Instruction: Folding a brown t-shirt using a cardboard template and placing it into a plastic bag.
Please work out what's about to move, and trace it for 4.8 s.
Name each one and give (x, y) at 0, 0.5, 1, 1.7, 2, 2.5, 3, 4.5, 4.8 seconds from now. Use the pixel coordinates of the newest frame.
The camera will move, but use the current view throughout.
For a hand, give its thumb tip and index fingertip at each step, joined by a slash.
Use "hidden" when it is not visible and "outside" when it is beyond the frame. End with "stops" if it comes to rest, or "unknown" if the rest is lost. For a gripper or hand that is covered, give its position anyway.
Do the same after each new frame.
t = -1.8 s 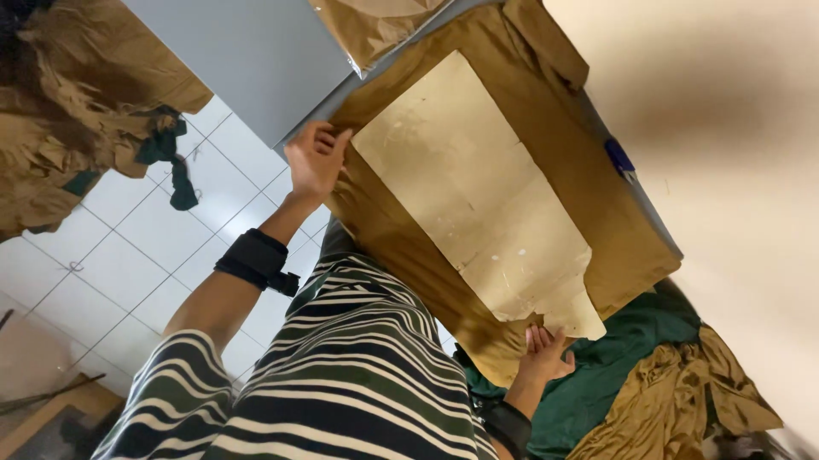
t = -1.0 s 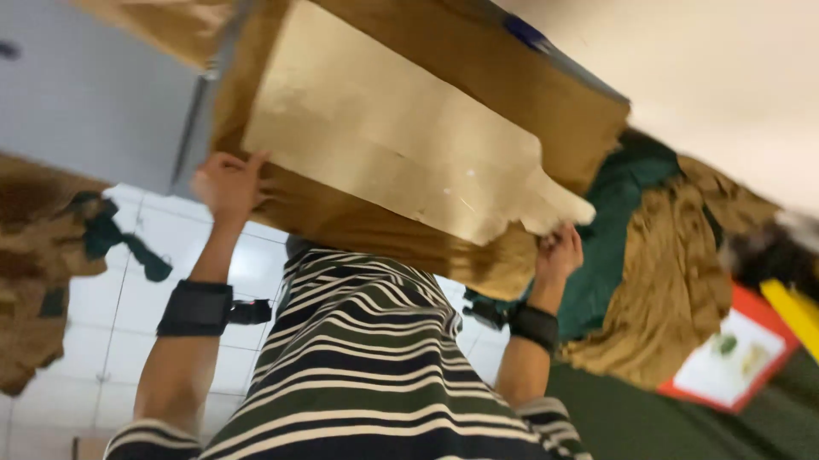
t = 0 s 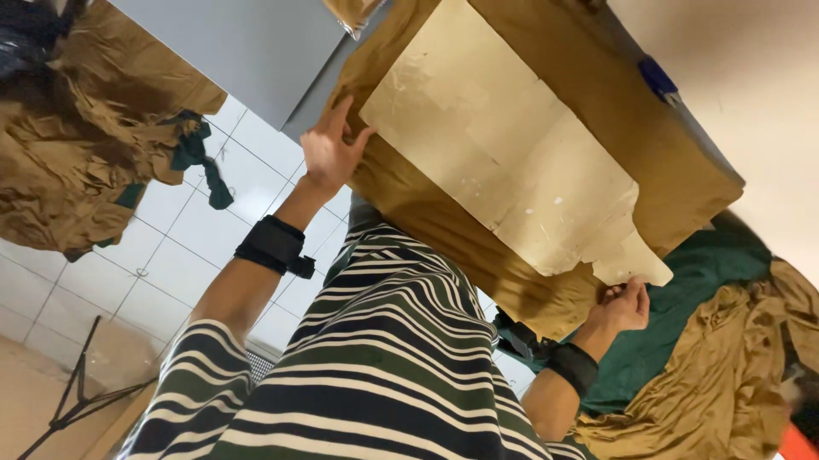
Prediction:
brown t-shirt: (518, 153) (507, 147) (510, 151) (478, 137) (512, 154) (493, 163) (490, 151) (503, 176) (505, 177)
cardboard folding template: (502, 147) (490, 144) (491, 145) (503, 129) (502, 147) (469, 166) (505, 145) (531, 168) (531, 172)
left hand: (374, 132)/(350, 97) (365, 120)/(348, 120) (356, 111)/(346, 122) (352, 125)/(327, 109) (366, 124)/(335, 129) (352, 138)/(321, 152) (357, 118)/(332, 128) (367, 119)/(343, 126) (365, 122)/(340, 130)
right hand: (640, 279)/(640, 278) (632, 273)/(631, 272) (632, 275)/(630, 275) (631, 256)/(630, 257) (628, 276)/(625, 277) (616, 281)/(612, 281) (619, 278)/(618, 277) (614, 285)/(608, 286) (611, 286)/(606, 287)

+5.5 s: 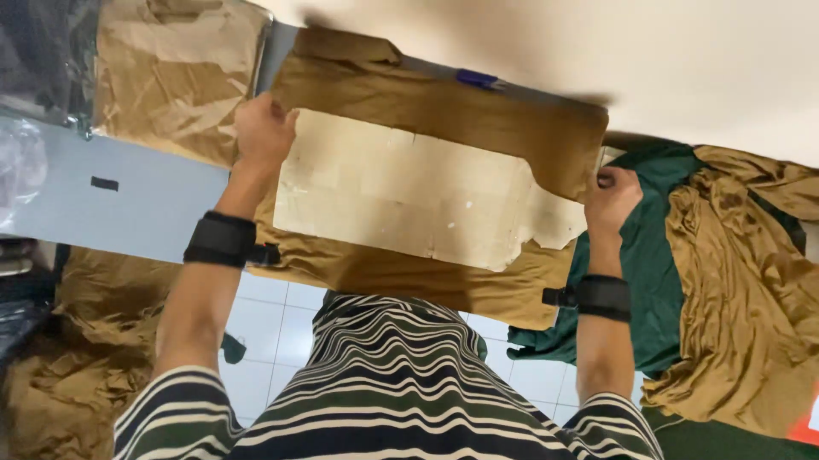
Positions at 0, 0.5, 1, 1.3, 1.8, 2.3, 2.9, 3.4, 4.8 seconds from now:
brown t-shirt: (429, 179) (416, 183) (424, 207) (418, 210) (407, 213) (400, 200) (409, 199) (413, 197) (389, 195)
left hand: (297, 113)/(279, 113) (306, 48)/(304, 35) (274, 194)/(270, 183) (281, 168)/(257, 169) (260, 123)/(231, 85) (333, 154)/(300, 111) (321, 225)/(282, 195) (299, 240)/(294, 224) (281, 164)/(261, 122)
right hand: (593, 169)/(604, 172) (567, 122)/(578, 102) (575, 209)/(578, 200) (570, 207)/(580, 204) (558, 200)/(579, 192) (470, 173)/(495, 144) (486, 231)/(494, 215) (345, 231)/(327, 226) (337, 148)/(348, 125)

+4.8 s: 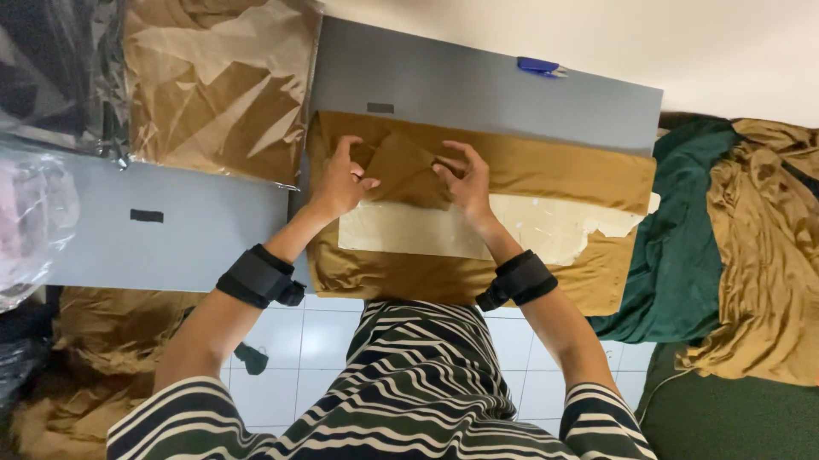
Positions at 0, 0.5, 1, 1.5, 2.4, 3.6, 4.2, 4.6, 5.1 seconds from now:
brown t-shirt: (476, 211) (483, 207) (483, 212) (465, 198) (477, 178) (477, 171) (483, 187) (479, 185) (465, 188)
left hand: (378, 183)/(357, 139) (392, 188)/(397, 147) (362, 258)/(350, 257) (365, 294)/(348, 280) (347, 205)/(322, 184) (430, 223)/(380, 197) (376, 205)/(377, 203) (362, 196)/(351, 202) (361, 209)/(357, 196)
right hand: (434, 166)/(444, 142) (409, 195)/(419, 153) (551, 235)/(576, 222) (597, 295)/(597, 293) (612, 229)/(638, 225) (436, 140)/(450, 105) (422, 178)/(422, 172) (426, 240)/(410, 230) (430, 215)/(415, 199)

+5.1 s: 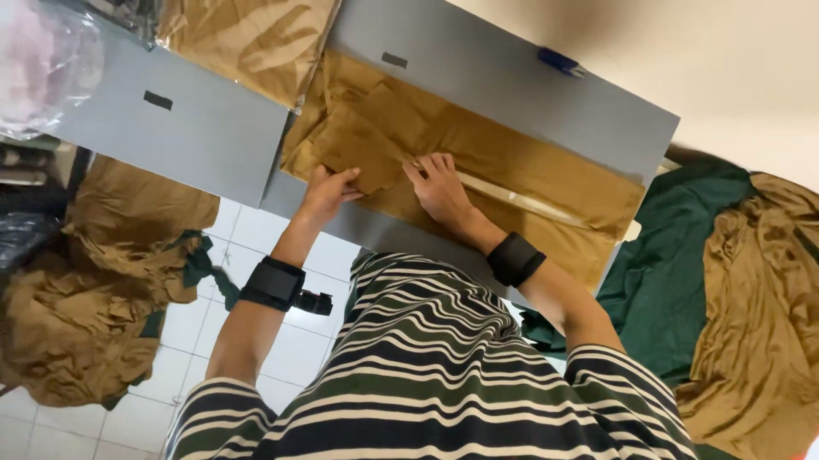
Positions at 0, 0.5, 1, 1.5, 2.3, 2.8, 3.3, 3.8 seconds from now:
brown t-shirt: (461, 176) (474, 183) (466, 179) (461, 178) (446, 182) (441, 181) (446, 188) (455, 186)
cardboard folding template: (496, 192) (496, 192) (496, 192) (496, 192) (476, 200) (606, 259) (593, 268) hidden
left hand: (354, 169)/(354, 157) (327, 170)/(310, 166) (348, 123)/(328, 109) (400, 177)/(386, 128) (400, 175)/(364, 126) (400, 171)/(360, 125) (403, 170)/(361, 124) (381, 152)/(347, 119)
right hand: (415, 188)/(403, 167) (427, 166)/(426, 161) (399, 173)/(402, 166) (430, 199)/(435, 167) (632, 240)/(627, 240) (754, 302)/(742, 301) (669, 315)/(667, 313) unknown

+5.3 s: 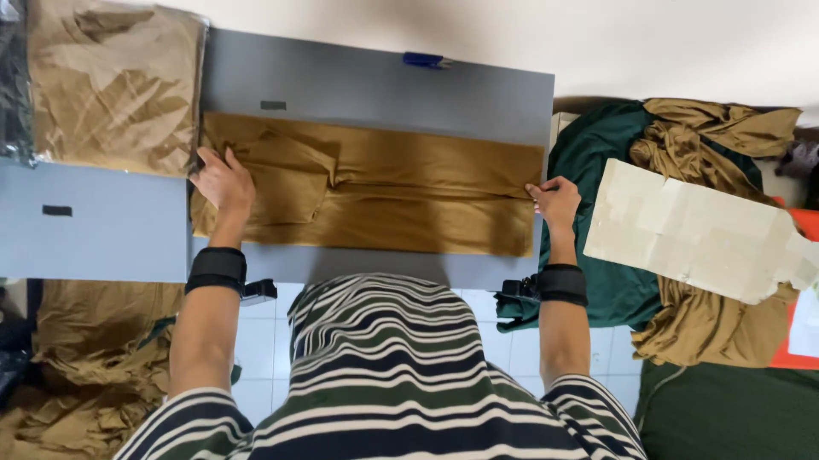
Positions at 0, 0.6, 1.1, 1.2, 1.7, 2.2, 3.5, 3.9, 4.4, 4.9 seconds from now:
brown t-shirt: (369, 185) (366, 191) (374, 190) (374, 191) (375, 188) (387, 188) (322, 183) (314, 188) (332, 187) (333, 193)
left hand: (230, 151)/(210, 155) (220, 189)/(217, 193) (309, 194)/(282, 159) (305, 194)/(278, 158) (349, 226)/(328, 180) (362, 231)/(349, 183) (295, 212)/(267, 198) (343, 284)/(321, 288) (335, 279)/(328, 279) (323, 260)/(318, 266)
right hand: (528, 185)/(543, 194) (532, 214)/(539, 211) (485, 208)/(509, 182) (491, 207)/(520, 182) (524, 205)/(549, 206) (542, 206)/(556, 213) (423, 236)/(440, 219) (406, 231)/(409, 216) (411, 205)/(418, 199) (397, 204)/(408, 191)

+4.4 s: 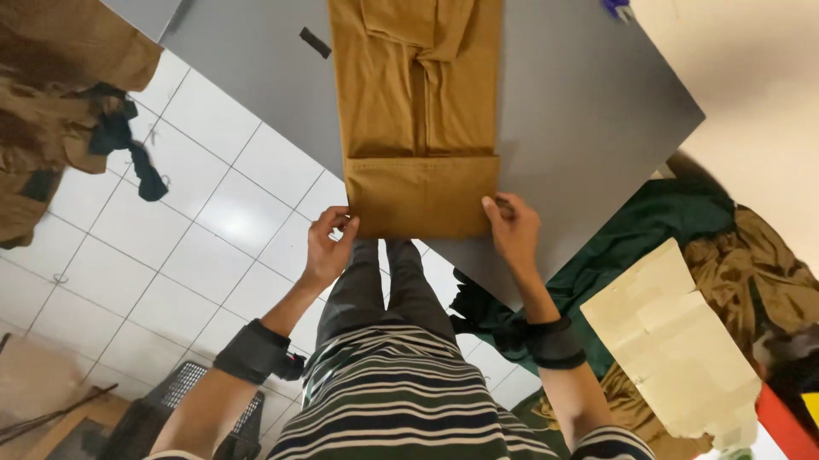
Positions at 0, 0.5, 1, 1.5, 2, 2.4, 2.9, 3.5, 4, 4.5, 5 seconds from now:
brown t-shirt: (418, 109) (419, 121) (421, 160) (433, 179) (417, 184) (409, 187) (403, 183) (432, 162) (443, 116) (446, 132) (447, 129)
left hand: (358, 214)/(349, 207) (365, 191)/(351, 188) (354, 188)/(349, 189) (370, 255)/(362, 255) (351, 276)/(353, 248) (348, 270)/(350, 257) (333, 254)/(333, 247) (348, 106)/(344, 106) (381, 75)/(363, 54) (395, 75)/(376, 47) (390, 70)/(393, 71)
right hand: (488, 196)/(496, 193) (480, 188)/(498, 182) (481, 180)/(501, 208) (485, 239)/(503, 238) (449, 273)/(449, 252) (442, 272)/(444, 250) (487, 253)/(474, 251) (532, 152)/(523, 138) (522, 97)/(529, 102) (524, 108)/(535, 109) (546, 102)/(546, 103)

